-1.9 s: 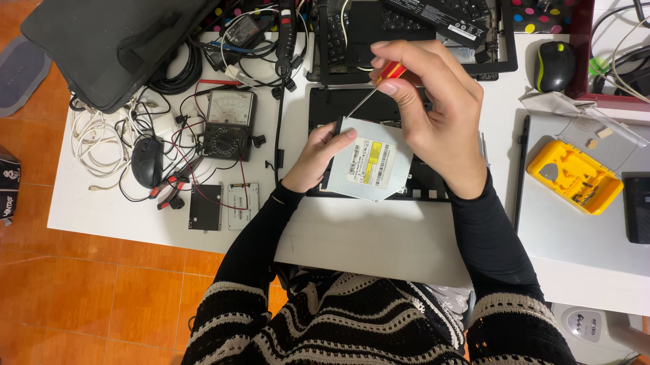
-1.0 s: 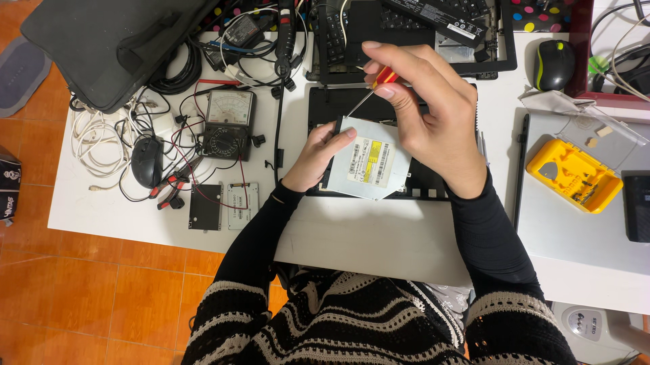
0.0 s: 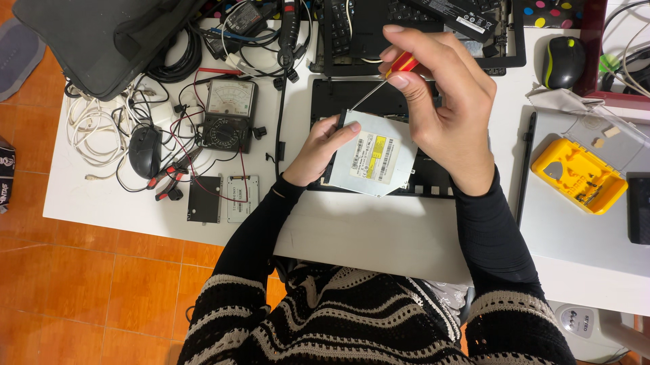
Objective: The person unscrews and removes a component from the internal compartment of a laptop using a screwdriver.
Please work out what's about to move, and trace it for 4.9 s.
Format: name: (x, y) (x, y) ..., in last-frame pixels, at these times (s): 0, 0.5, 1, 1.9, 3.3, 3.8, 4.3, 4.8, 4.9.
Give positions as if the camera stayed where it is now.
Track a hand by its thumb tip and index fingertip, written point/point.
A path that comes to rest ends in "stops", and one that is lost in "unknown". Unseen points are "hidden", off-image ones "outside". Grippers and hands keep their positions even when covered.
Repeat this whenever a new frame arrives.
right hand: (391, 66)/(395, 39) (380, 73)/(388, 39) (392, 78)/(387, 37) (395, 68)/(395, 29) (372, 88)/(381, 43) (372, 80)/(379, 41) (363, 89)/(373, 45) (362, 91)/(369, 43) (367, 84)/(370, 41)

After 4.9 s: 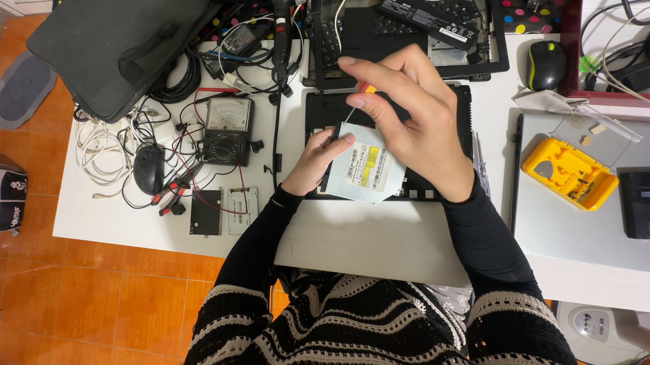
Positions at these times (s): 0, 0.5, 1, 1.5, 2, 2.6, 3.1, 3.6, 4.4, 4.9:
red and yellow screwdriver: (361, 98) (360, 97) (360, 96) (362, 96) (360, 98) (363, 95) (365, 93) (366, 93) (364, 92) (371, 84)
right hand: (349, 101)/(348, 62) (348, 100)/(349, 65) (357, 97)/(351, 64) (359, 95)/(353, 63) (348, 98)/(347, 66) (359, 98)/(354, 61) (357, 97)/(357, 60) (359, 95)/(357, 58) (351, 93)/(350, 55) (375, 81)/(370, 43)

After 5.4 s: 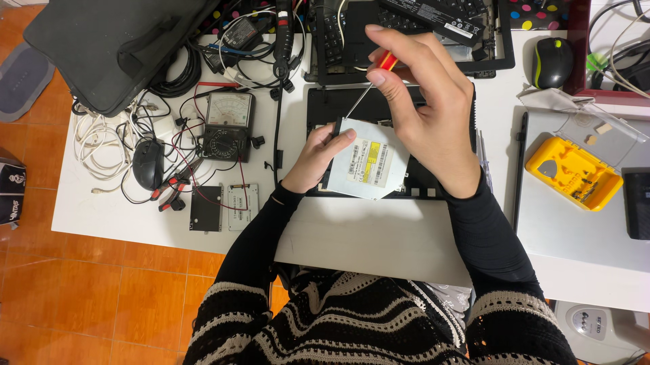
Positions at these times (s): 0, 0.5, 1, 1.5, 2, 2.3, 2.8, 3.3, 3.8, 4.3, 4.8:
red and yellow screwdriver: (378, 78) (380, 75) (379, 77) (382, 75) (405, 64) (458, 44) outside outside outside outside outside
left hand: (352, 134)/(361, 139) (352, 135)/(361, 140) (353, 135)/(360, 141) (354, 135)/(360, 141) (354, 135)/(362, 140) (353, 133)/(362, 137) (351, 132)/(361, 132) (349, 126)/(357, 125) (356, 124)/(363, 124) stops
right hand: (370, 71)/(375, 39) (371, 70)/(379, 37) (371, 71)/(377, 39) (373, 67)/(382, 34) (401, 53)/(412, 20) (476, 31)/outside outside outside outside outside outside

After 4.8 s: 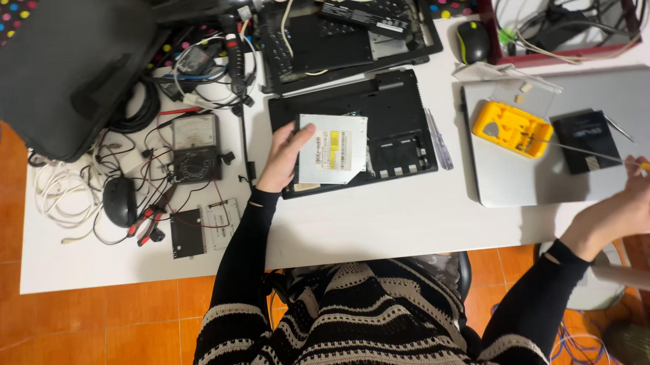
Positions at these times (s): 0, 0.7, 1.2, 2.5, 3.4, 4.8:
red and yellow screwdriver: (632, 163) (630, 163) (633, 166) (647, 163) (637, 168) (621, 171)
right hand: outside/(642, 166) (644, 177)/(635, 169) outside/(641, 170) outside outside (647, 190)/(627, 178)

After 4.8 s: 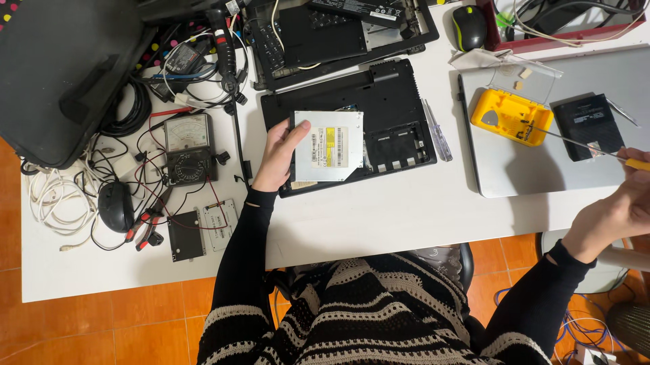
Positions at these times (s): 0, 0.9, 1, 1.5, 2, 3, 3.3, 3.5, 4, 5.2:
red and yellow screwdriver: (617, 157) (595, 166) (595, 166) (611, 162) (606, 167) (600, 167) (607, 168) (607, 166) (613, 175) (644, 182)
right hand: (643, 176)/(623, 165) (616, 177)/(627, 170) (616, 176)/(631, 171) (629, 175)/(649, 172) (626, 180)/(639, 178) (615, 180)/(623, 176) (622, 179)/(633, 176) (623, 178)/(638, 176) (631, 189)/(622, 181) outside

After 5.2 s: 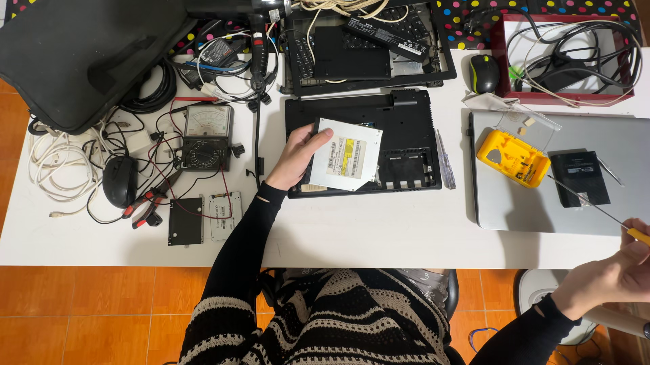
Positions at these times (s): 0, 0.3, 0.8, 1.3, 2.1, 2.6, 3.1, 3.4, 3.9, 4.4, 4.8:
silver optical drive with yellow label: (345, 155) (346, 154) (344, 137) (337, 123) (335, 130) (336, 129) (338, 129) (336, 122) (340, 131) stops
red and yellow screwdriver: (625, 227) (634, 225) (625, 171) (484, 66) (458, 83) (332, 84) (464, 128) (528, 150) (618, 181) outside (495, 28)
left hand: (329, 134)/(337, 138) (330, 133)/(337, 137) (317, 122)/(328, 122) (311, 119)/(312, 111) (311, 121)/(312, 121) stops
right hand: (642, 246)/(636, 226) (642, 247)/(638, 231) outside/(646, 174) (509, 77)/(565, 27) (477, 81)/(515, 48) (340, 84)/(358, 42) (110, 262)/(49, 252) (153, 244)/(102, 229) (588, 185)/(617, 171) outside (496, 36)/outside

